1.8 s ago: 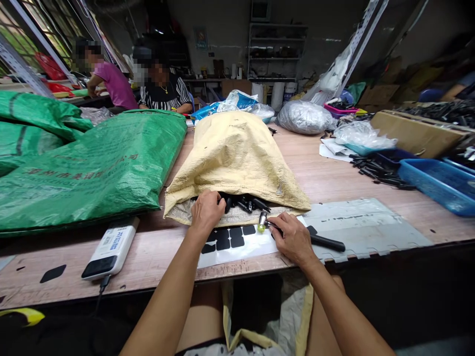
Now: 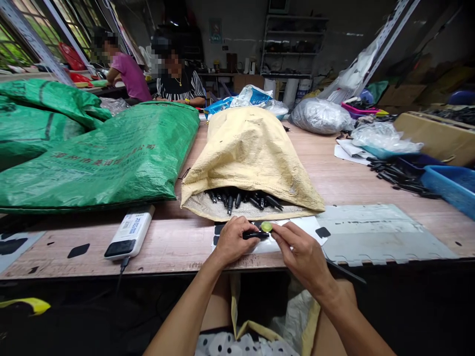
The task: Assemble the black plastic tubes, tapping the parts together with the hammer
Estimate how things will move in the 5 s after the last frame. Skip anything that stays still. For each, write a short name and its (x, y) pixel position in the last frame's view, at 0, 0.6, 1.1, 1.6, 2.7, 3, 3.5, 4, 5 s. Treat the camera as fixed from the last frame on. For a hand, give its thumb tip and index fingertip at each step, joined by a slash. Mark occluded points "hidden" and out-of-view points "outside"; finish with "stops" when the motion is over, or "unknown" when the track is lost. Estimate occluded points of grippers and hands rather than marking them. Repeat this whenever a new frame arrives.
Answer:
small hammer with yellow tip and black handle: (313, 252) (320, 237) (319, 237) (321, 237) (320, 237) (320, 237) (313, 244) (317, 251) (323, 247)
black plastic tube: hidden hidden hidden hidden (245, 224) (253, 234) stops
left hand: (257, 239)/(260, 234) (255, 242)/(257, 234) (266, 248)/(266, 242) (260, 308)/(261, 294) (245, 226)/(241, 226) (255, 239)/(255, 233) stops
right hand: (275, 236)/(267, 226) (288, 224)/(285, 220) (288, 226)/(284, 220) (289, 226)/(284, 221) (289, 226)/(284, 221) (288, 226)/(284, 220) (280, 229)/(271, 219) (280, 233)/(270, 223) (290, 226)/(283, 220)

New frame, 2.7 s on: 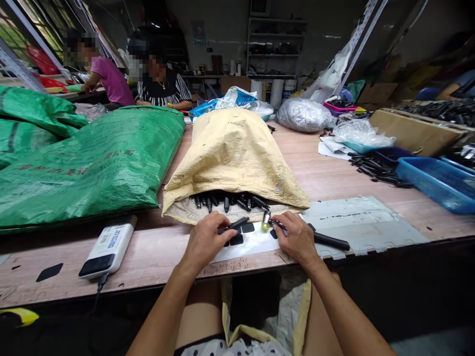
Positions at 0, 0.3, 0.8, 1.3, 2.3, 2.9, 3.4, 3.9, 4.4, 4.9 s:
small hammer with yellow tip and black handle: (306, 234) (306, 233) (295, 243) (299, 249) (307, 244) (295, 256) (302, 252) (304, 244) stops
black plastic tube: (232, 226) (241, 237) (238, 237) (240, 236) (239, 237) (236, 234) (238, 234) (238, 232) (243, 235) (244, 235)
left hand: (232, 229)/(228, 229) (244, 241)/(243, 235) (244, 241)/(244, 236) (245, 241)/(244, 236) (245, 240)/(245, 235) (245, 237)/(247, 233) (245, 236)/(247, 233) (244, 232)/(246, 234) (244, 233)/(243, 245) (245, 238)/(247, 240)
right hand: (276, 225)/(272, 221) (276, 225)/(272, 220) (266, 229)/(257, 220) (265, 233)/(256, 224) (276, 225)/(270, 219) (267, 237)/(257, 229) (267, 232)/(259, 226) (275, 230)/(269, 225) (249, 239)/(248, 232) (250, 237)/(249, 237)

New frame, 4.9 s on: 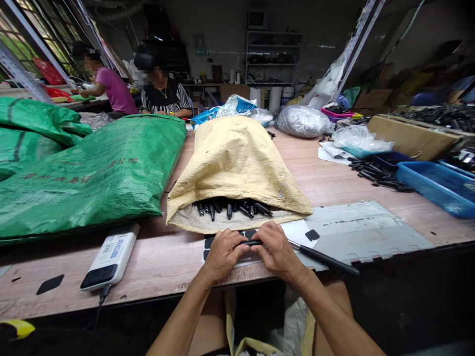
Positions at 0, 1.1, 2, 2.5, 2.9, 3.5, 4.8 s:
black plastic tube: (249, 242) (250, 245) (247, 246) (245, 246) (244, 246) (247, 255) hidden
left hand: (249, 246)/(252, 248) (249, 247)/(251, 251) (250, 248)/(251, 248) (251, 249)/(250, 248) (250, 249)/(251, 246) (257, 262)/(257, 258) (227, 219)/(223, 218)
right hand: (254, 244)/(254, 245) (252, 249)/(258, 251) (251, 253)/(253, 247) (249, 253)/(252, 250) (266, 247)/(266, 229) (276, 237)/(277, 235) (279, 238)/(278, 235)

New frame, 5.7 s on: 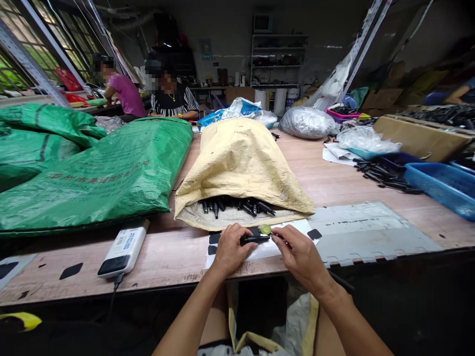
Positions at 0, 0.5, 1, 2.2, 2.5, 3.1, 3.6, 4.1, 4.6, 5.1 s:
small hammer with yellow tip and black handle: (308, 259) (301, 265) (313, 256) (317, 248) (317, 248) (318, 248) (317, 248) (316, 248) (296, 261) (302, 265)
black plastic tube: (251, 239) (247, 239) (251, 240) (276, 313) hidden hidden hidden hidden hidden hidden
black plastic tube: hidden hidden hidden hidden hidden (214, 208) (240, 238) (245, 240) stops
left hand: (255, 243)/(252, 238) (254, 243)/(251, 239) (255, 242)/(252, 240) (276, 321)/(277, 313) (263, 317)/(265, 300) (216, 211)/(212, 216) (242, 242)/(240, 238) (251, 245)/(250, 238) stops
right hand: (277, 237)/(270, 232) (268, 241)/(260, 233) (281, 232)/(275, 225) (285, 231)/(282, 226) (285, 231)/(282, 226) (285, 231)/(282, 226) (285, 231)/(282, 226) (286, 228)/(282, 222) (266, 242)/(256, 230) (272, 242)/(262, 233)

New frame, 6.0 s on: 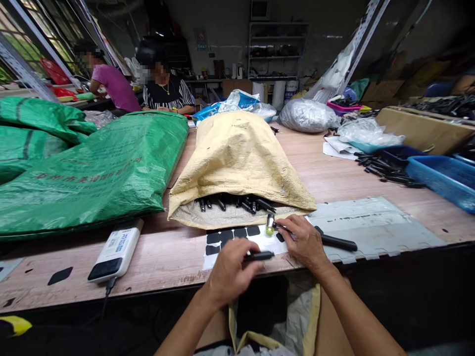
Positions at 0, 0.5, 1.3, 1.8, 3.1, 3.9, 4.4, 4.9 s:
small hammer with yellow tip and black handle: (312, 235) (312, 236) (313, 236) (313, 236) (305, 254) (311, 232) stops
black plastic tube: hidden hidden (254, 210) (248, 237) (243, 237) (244, 239) (258, 258) hidden
right hand: (282, 228)/(276, 222) (282, 227)/(276, 222) (281, 228)/(276, 223) (282, 228)/(277, 223) (276, 238)/(266, 230) (282, 222)/(276, 217) stops

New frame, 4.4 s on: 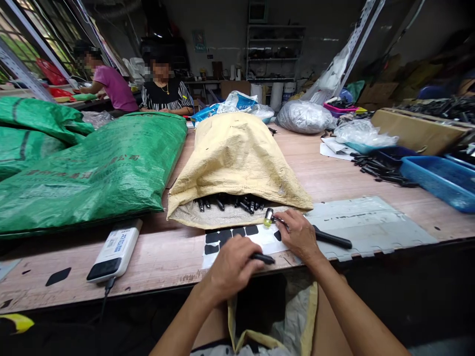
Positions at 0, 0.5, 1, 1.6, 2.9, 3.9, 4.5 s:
small hammer with yellow tip and black handle: (309, 230) (310, 231) (310, 231) (309, 231) (290, 251) (309, 230) (311, 229)
black plastic tube: hidden hidden hidden (215, 203) (237, 235) (244, 236) (266, 282)
right hand: (280, 221)/(275, 217) (280, 222)/(275, 217) (280, 221)/(275, 216) (279, 221)/(275, 216) (260, 237)/(251, 229) (282, 221)/(275, 217) (281, 221)/(276, 216)

